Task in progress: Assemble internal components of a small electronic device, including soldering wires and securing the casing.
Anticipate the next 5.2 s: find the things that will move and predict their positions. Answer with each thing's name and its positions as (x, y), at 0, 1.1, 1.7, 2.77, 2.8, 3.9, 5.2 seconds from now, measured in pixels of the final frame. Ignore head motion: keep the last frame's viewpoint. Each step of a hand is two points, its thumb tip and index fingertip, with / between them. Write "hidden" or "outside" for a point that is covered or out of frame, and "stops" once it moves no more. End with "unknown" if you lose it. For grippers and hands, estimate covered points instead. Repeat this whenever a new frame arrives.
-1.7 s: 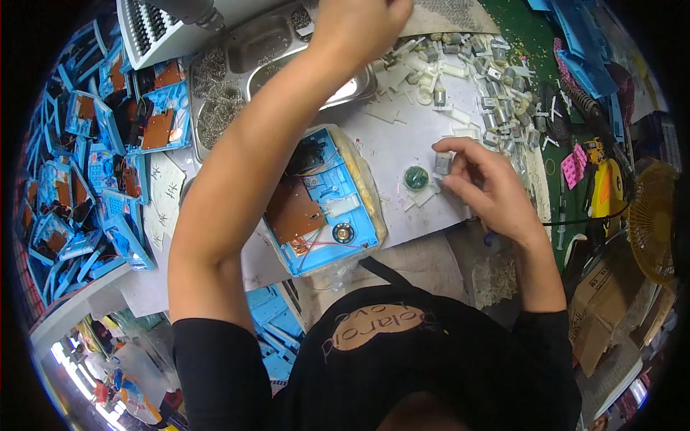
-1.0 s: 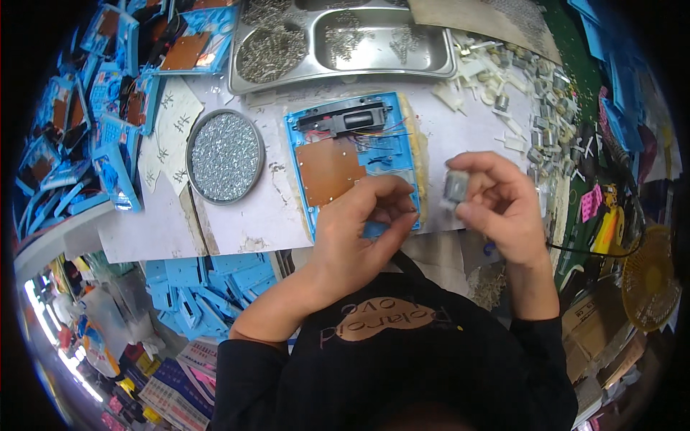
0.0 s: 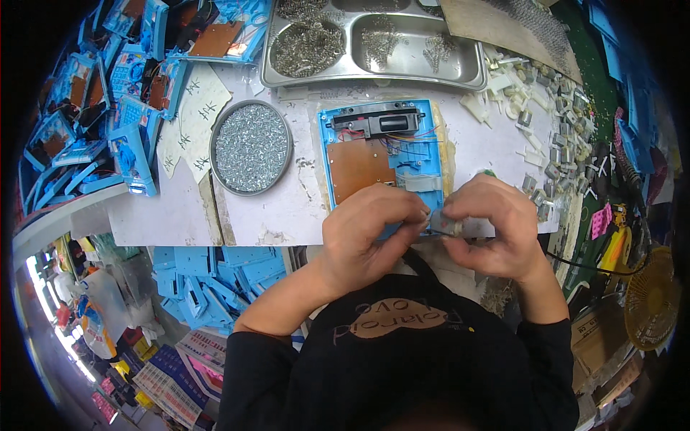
small silver motor: (443, 224) (477, 171) (426, 149) hidden hidden (420, 153) (420, 153)
black soldering iron: (632, 181) (632, 181) (632, 181) (632, 181) (632, 181) (620, 190) (514, 204)
left hand: (414, 225)/(416, 213) (415, 152)/(425, 131) (350, 186)/(361, 169) (317, 170)/(315, 154) (311, 163)/(308, 146) (394, 154)/(397, 141) (402, 156)/(403, 146)
right hand: (445, 232)/(445, 208) (478, 184)/(483, 159) (437, 160)/(436, 139) (403, 160)/(397, 148) (406, 160)/(399, 147) (617, 212)/(622, 203) (491, 216)/(499, 194)

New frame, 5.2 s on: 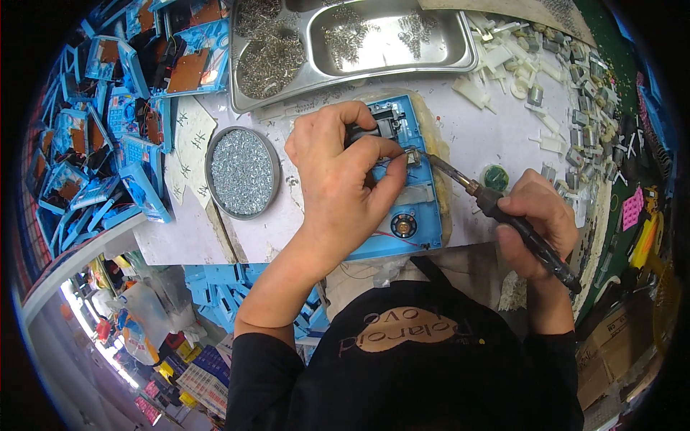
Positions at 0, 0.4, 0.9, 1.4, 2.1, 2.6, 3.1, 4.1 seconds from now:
black soldering iron: (515, 223) (510, 220) (504, 223) (501, 224) (516, 227) (516, 233) (506, 234) (503, 230)
left hand: (390, 163)/(388, 153) (392, 164)/(389, 153) (391, 161)/(391, 152) (393, 162)/(391, 151) (392, 161)/(390, 151) (396, 176)/(393, 164) stops
right hand: (497, 226)/(504, 201) (491, 222)/(498, 201) (490, 224)/(490, 217) (487, 222)/(488, 213) (500, 222)/(503, 209) (500, 227)/(503, 218) (492, 228)/(495, 222) (490, 226)/(493, 211)

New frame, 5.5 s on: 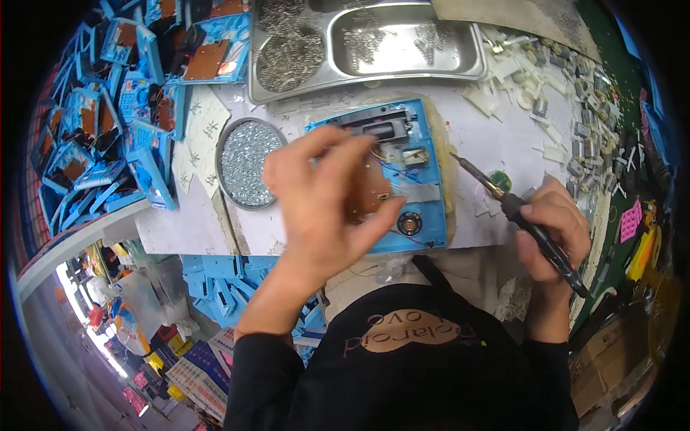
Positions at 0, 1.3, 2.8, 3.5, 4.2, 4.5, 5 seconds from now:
black soldering iron: (530, 226) (537, 220) (419, 137) (411, 138) (490, 177) (489, 215) (468, 215)
left hand: (380, 193)/(356, 146) (391, 186)/(402, 172) (369, 163)/(368, 157) (371, 165)/(372, 158) (372, 163)/(366, 159) stops
right hand: (516, 231)/(525, 207) (522, 227)/(533, 202) (389, 156)/(378, 96) (388, 153)/(365, 98) (455, 192)/(465, 148) (469, 220)/(482, 188) (448, 213)/(455, 189)

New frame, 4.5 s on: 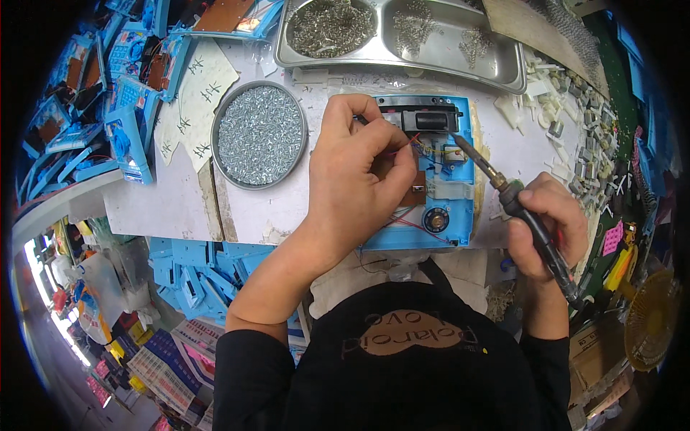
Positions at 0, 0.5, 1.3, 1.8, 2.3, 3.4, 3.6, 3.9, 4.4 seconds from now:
black soldering iron: (526, 219) (506, 217) (507, 218) (509, 217) (501, 211) (518, 217) (521, 216) (523, 216) (539, 196)
left hand: (402, 150)/(400, 146) (401, 150)/(399, 147) (401, 150)/(399, 146) (401, 148)/(398, 143) (403, 147)/(398, 140) (403, 145)/(397, 142) (401, 144)/(395, 139) (399, 146)/(396, 137) (435, 184)/(439, 170)
right hand: (503, 221)/(524, 192) (482, 213)/(499, 191) (482, 214)/(497, 193) (487, 212)/(499, 192) (480, 202)/(487, 182) (496, 212)/(510, 189) (498, 212)/(514, 189) (503, 212)/(519, 189) (497, 196)/(529, 152)

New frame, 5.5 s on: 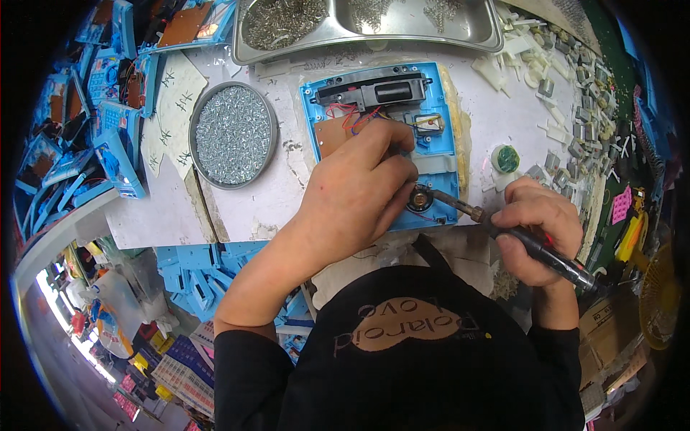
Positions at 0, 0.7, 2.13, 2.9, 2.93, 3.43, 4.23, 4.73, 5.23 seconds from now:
black soldering iron: (520, 237) (512, 235) (527, 236) (516, 232) (516, 232) (588, 235) (664, 209) (659, 169) (659, 169)
left hand: (403, 189)/(405, 177) (402, 186)/(406, 177) (398, 195)/(410, 181) (398, 199)/(403, 185) (400, 199)/(401, 186) (393, 198)/(402, 184) (374, 195)/(396, 176) (376, 173)/(386, 158) (399, 159)/(419, 132)
right hand: (496, 238)/(500, 217) (489, 235)/(493, 218) (499, 236)/(504, 220) (487, 234)/(492, 214) (488, 234)/(493, 214) (578, 239)/(587, 210) (660, 183)/(663, 181) (459, 134)/(471, 127) (442, 121)/(460, 123)

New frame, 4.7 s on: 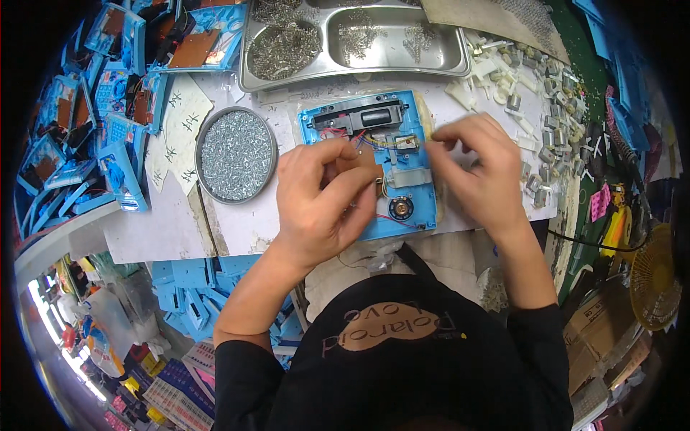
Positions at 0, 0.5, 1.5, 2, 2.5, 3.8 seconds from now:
blue plastic back cover: hidden hidden hidden hidden (634, 130) (367, 168)
left hand: (363, 188)/(371, 174) (382, 175)/(399, 151) (369, 175)/(383, 151) (381, 154)/(384, 142) (392, 135)/(398, 99) (347, 227)/(320, 168)
right hand: (434, 151)/(444, 144) (419, 140)/(435, 142) (614, 99)/(609, 74) (655, 152)/(654, 133) unknown

